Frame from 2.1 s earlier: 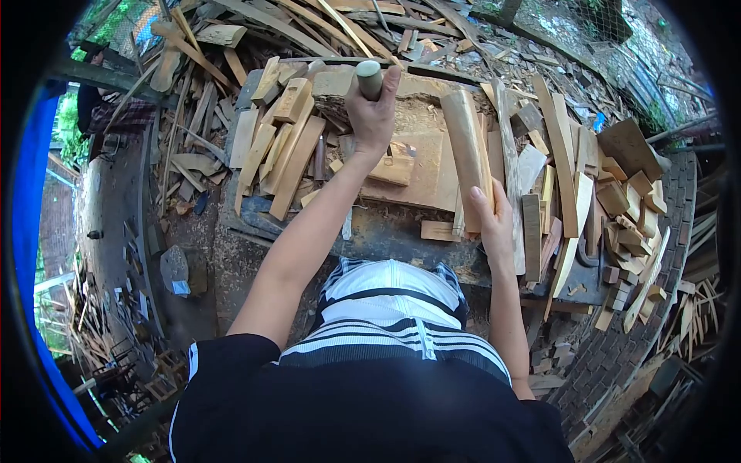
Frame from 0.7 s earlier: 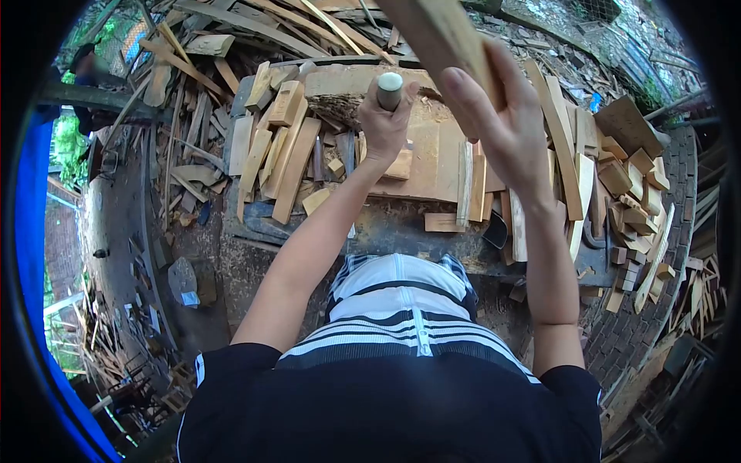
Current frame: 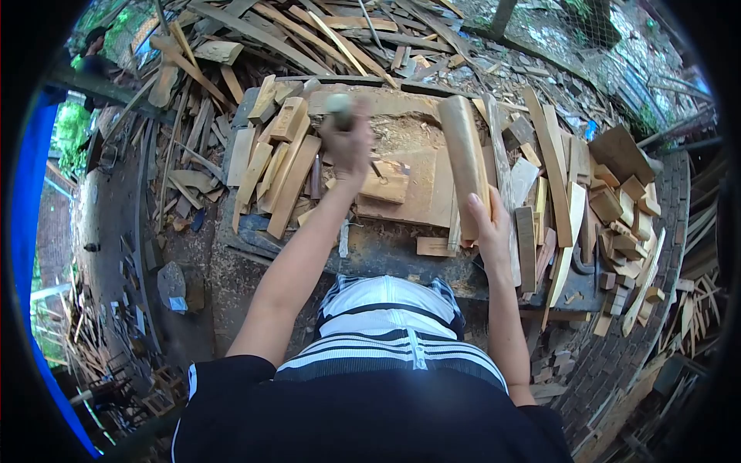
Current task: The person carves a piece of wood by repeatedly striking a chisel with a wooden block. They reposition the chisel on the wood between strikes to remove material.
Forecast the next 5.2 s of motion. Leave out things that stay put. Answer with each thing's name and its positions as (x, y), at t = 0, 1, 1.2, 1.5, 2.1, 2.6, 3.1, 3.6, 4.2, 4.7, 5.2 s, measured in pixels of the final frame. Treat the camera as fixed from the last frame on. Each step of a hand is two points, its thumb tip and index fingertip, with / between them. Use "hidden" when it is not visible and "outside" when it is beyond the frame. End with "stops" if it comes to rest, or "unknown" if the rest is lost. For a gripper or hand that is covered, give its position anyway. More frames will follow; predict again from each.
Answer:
chisel with pale green handle: (348, 131) (431, 204) (428, 204) (432, 203) (421, 192) (377, 137) (367, 138) (357, 138) (375, 137) (419, 172) (390, 139)
long wooden striking block: (467, 168) (489, 181) (490, 180) (484, 180) (479, 180) (480, 96) (379, 122) (448, 142) (455, 151) (488, 122) (488, 149)
left hand: (365, 101)/(362, 122) (465, 222)/(458, 204) (465, 223)/(457, 203) (464, 215)/(453, 197) (457, 195)/(444, 182) (402, 123)/(394, 131) (408, 138)/(400, 137) (372, 109)/(365, 123) (398, 118)/(390, 131) (448, 168)/(439, 160) (413, 122)/(407, 135)
right hand: (473, 195)/(471, 187) (496, 208)/(490, 209) (494, 207)/(489, 204) (490, 206)/(483, 204) (486, 205)/(480, 202) (459, 167)/(476, 135) (407, 180)/(431, 142) (460, 184)/(462, 172) (466, 191)/(471, 177) (489, 192)/(503, 167) (487, 201)/(494, 186)

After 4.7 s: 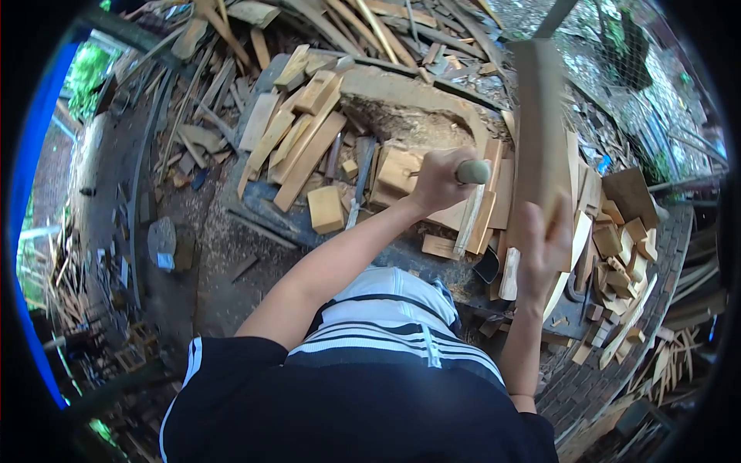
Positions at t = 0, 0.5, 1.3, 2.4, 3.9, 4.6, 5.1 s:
chisel with pale green handle: (452, 172) (431, 133) (450, 203) (441, 179) (444, 195) (430, 202) (373, 133)
long wooden striking block: (537, 141) (527, 166) (528, 186) (530, 147) (518, 179) (541, 149) (514, 164)
left hand: (481, 175)/(474, 165) (458, 122)/(448, 133) (489, 214)/(471, 204) (479, 178)/(461, 174) (488, 198)/(464, 195) (467, 203)/(448, 199) (382, 99)/(381, 107)
right hand: (527, 208)/(540, 186) (518, 216)/(524, 202) (525, 217)/(518, 215) (482, 232)/(509, 202) (507, 224)/(512, 215) (481, 250)/(510, 216) (504, 217)/(511, 198)

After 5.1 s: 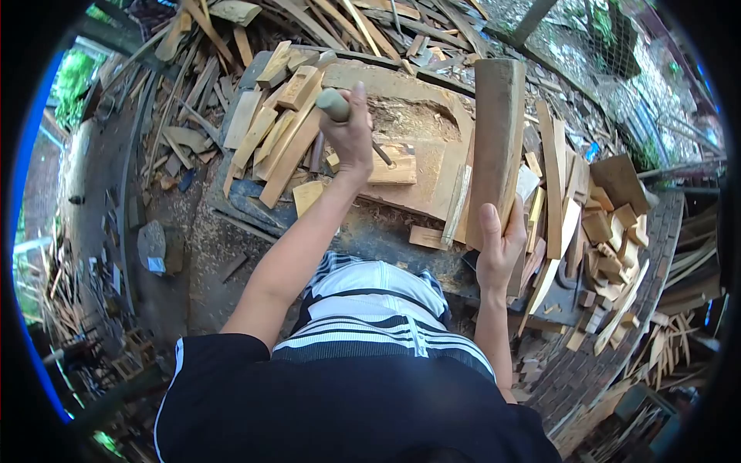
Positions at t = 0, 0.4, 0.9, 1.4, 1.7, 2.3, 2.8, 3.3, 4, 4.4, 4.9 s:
chisel with pale green handle: (353, 125) (390, 103) (385, 107) (395, 110) (401, 116) (348, 113) (456, 190) (450, 178) (447, 168) (446, 167) (441, 160)
long wooden striking block: (497, 150) (503, 167) (495, 167) (524, 100) (446, 52) (481, 152) (527, 183) (511, 179) (520, 170) (522, 160) (596, 177)
left hand: (362, 91)/(361, 99) (409, 91)/(389, 81) (407, 87)/(388, 88) (420, 101)/(399, 99) (422, 114)/(406, 96) (354, 73)/(350, 86) (492, 211)/(488, 187) (485, 189)/(481, 175) (481, 172)/(474, 161) (480, 171)/(473, 159) (470, 161)/(462, 147)
right hand: (488, 204)/(495, 185) (496, 209)/(499, 196) (489, 208)/(492, 198) (514, 147)/(514, 131) (460, 121)/(481, 108) (488, 189)/(480, 189) (526, 211)/(514, 210) (512, 208)/(503, 207) (519, 203)/(511, 198) (520, 197)/(512, 197) (539, 210)/(538, 191)

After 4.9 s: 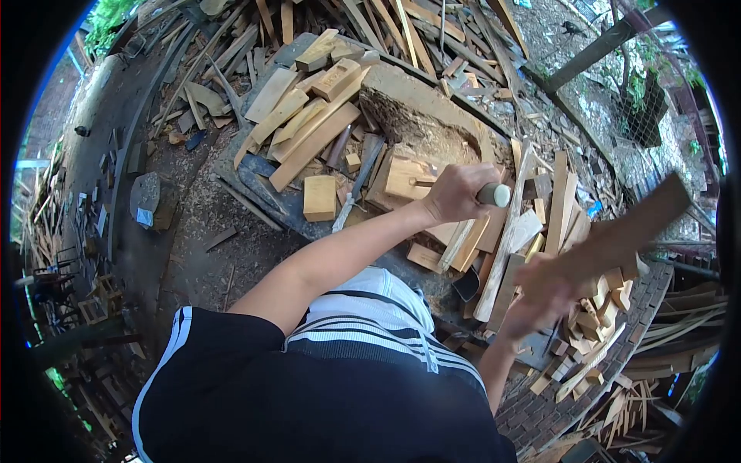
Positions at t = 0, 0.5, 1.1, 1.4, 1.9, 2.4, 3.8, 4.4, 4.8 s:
chisel with pale green handle: (469, 191) (462, 184) (456, 171) (454, 222) (451, 217) (455, 205) (457, 127) (463, 132) (463, 151)
long wooden striking block: (608, 245) (522, 199) (522, 219) (526, 223) (517, 218) (601, 272) (531, 224) (522, 213) (506, 142)
small carved wood block: (410, 179) (410, 179) (410, 179) (410, 179) (410, 179) (410, 179) (425, 189) (436, 190) (436, 190)
left hand: (494, 199)/(492, 185) (493, 185)/(482, 178) (489, 173)/(469, 174) (491, 249)/(475, 233) (490, 244)/(473, 228) (492, 217)/(477, 207) (477, 131)/(461, 121) (483, 141)/(468, 130) (490, 158)/(473, 141)
right hand: (553, 263)/(554, 245) (507, 252)/(513, 238) (509, 256)/(507, 244) (517, 255)/(507, 250) (509, 252)/(498, 248) (533, 284)/(546, 250) (509, 263)/(510, 255) (507, 253)/(509, 245) (509, 207)/(527, 196)

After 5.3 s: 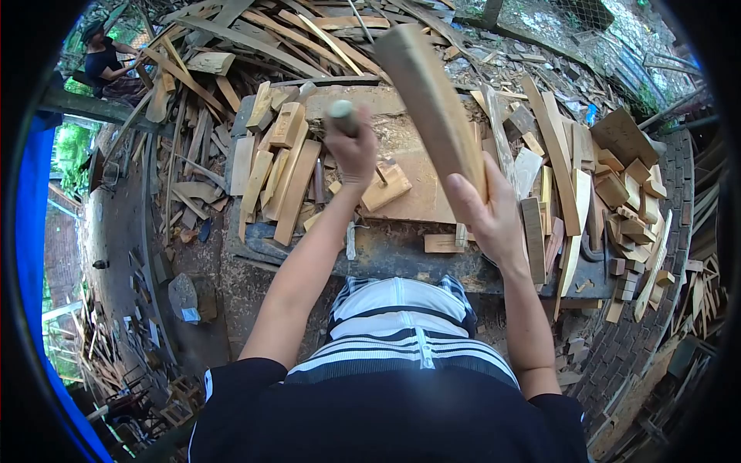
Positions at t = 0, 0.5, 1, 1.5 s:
chisel with pale green handle: (351, 132) (312, 160) (313, 167) (318, 166)
long wooden striking block: (434, 119) (483, 184) (468, 183) (467, 180)
left hand: (368, 111)/(354, 117) (275, 142)/(286, 142) (277, 156)/(270, 151) (283, 150)/(276, 151)
right hand: (453, 176)/(460, 172) (487, 220)/(489, 226) (475, 219)/(483, 225) (474, 218)/(482, 224)

